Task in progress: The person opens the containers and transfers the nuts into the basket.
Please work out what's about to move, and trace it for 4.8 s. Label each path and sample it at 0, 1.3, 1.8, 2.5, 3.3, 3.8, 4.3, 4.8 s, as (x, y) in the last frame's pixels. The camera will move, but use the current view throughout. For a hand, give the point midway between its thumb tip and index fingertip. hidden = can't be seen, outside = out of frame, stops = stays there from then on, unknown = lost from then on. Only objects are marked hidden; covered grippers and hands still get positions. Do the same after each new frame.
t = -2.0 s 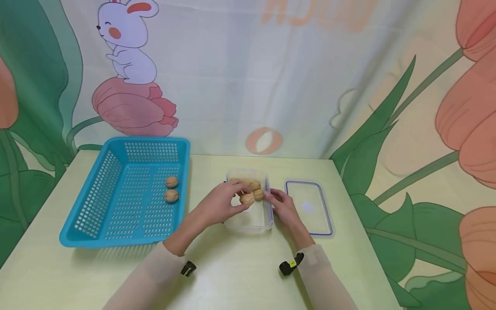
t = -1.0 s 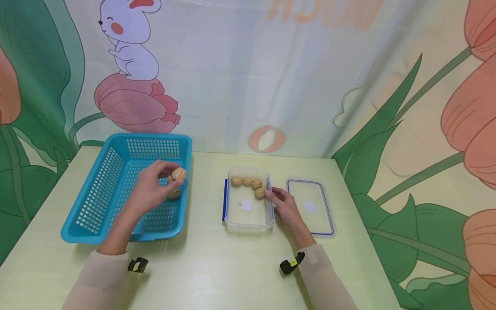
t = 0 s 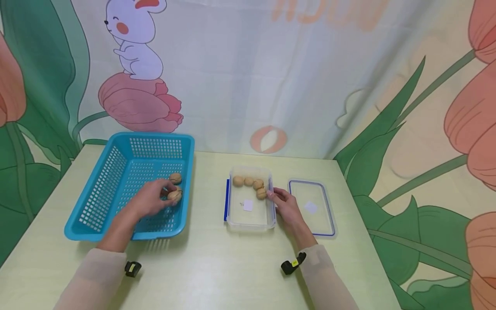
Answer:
left hand: (183, 193) (207, 173) (244, 172) (262, 181) (265, 192) stops

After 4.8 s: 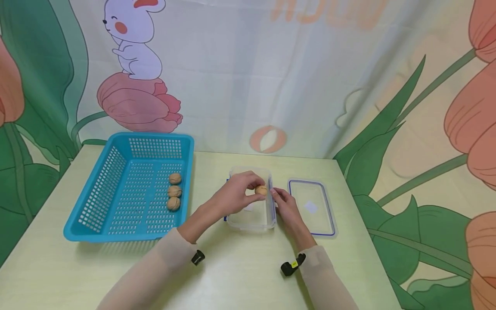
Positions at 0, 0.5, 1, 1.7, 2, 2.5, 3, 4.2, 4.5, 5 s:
walnut: (261, 190) (244, 180) (217, 172) (178, 166) (168, 171) (159, 179) (159, 183) (161, 188) stops
left hand: (263, 191) (249, 179) (222, 172) (186, 165) (176, 169) (168, 176) (169, 180) (206, 168) (231, 170) (256, 177)

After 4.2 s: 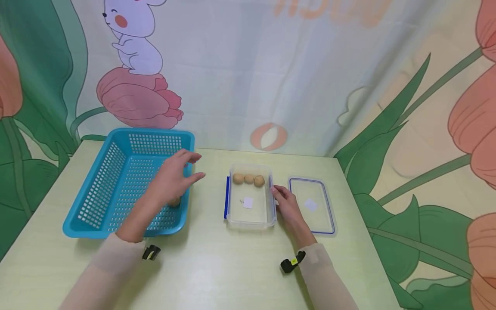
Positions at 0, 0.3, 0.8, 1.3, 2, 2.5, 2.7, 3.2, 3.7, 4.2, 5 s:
walnut: (259, 181) (259, 181) (259, 181) (259, 181) (262, 190) (261, 195) (261, 193) (256, 191) (256, 190) (256, 187) (216, 179)
left hand: (207, 165) (232, 168) (257, 175) (264, 177) (264, 187) (264, 191) (265, 191) (259, 187) (259, 187) (258, 186) (221, 178)

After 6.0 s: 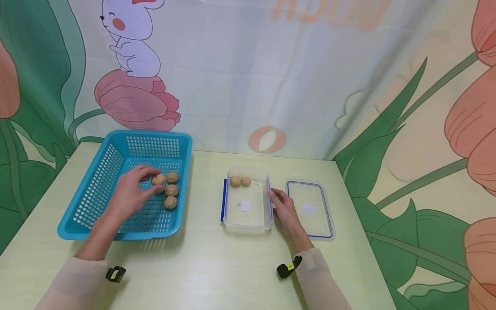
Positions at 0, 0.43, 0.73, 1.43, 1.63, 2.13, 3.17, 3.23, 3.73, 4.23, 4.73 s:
walnut: (159, 180) (158, 189) (158, 190) (148, 201) (145, 204) (137, 212) stops
walnut: (246, 182) (246, 182) (246, 182) (246, 182) (246, 182) (246, 182) (246, 182) (246, 182) (248, 188) (249, 193) (250, 192)
left hand: (169, 178) (167, 186) (169, 187) (180, 177) (196, 174) (236, 170) (254, 180) (253, 180) (252, 186) stops

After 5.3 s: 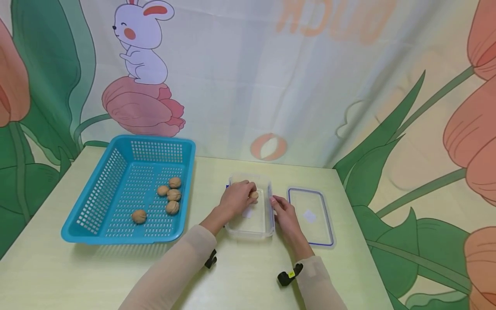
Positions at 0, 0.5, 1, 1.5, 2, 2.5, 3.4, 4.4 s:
walnut: (253, 195) (256, 190) (242, 189) (201, 180) (169, 180) (162, 189) hidden (139, 203)
left hand: (256, 193) (259, 189) (246, 188) (207, 178) (178, 178) (171, 186) (174, 181) (242, 170)

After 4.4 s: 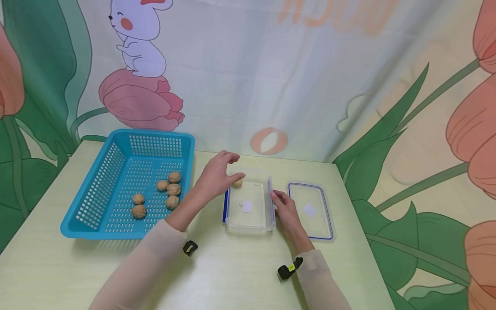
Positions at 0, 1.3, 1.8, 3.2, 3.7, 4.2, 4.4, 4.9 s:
walnut: (237, 183) hidden hidden (259, 190) (244, 188) (201, 174) (184, 170) (164, 178)
left hand: (242, 166) (246, 178) (243, 180) (262, 188) (248, 187) (208, 172) (193, 169) (174, 175)

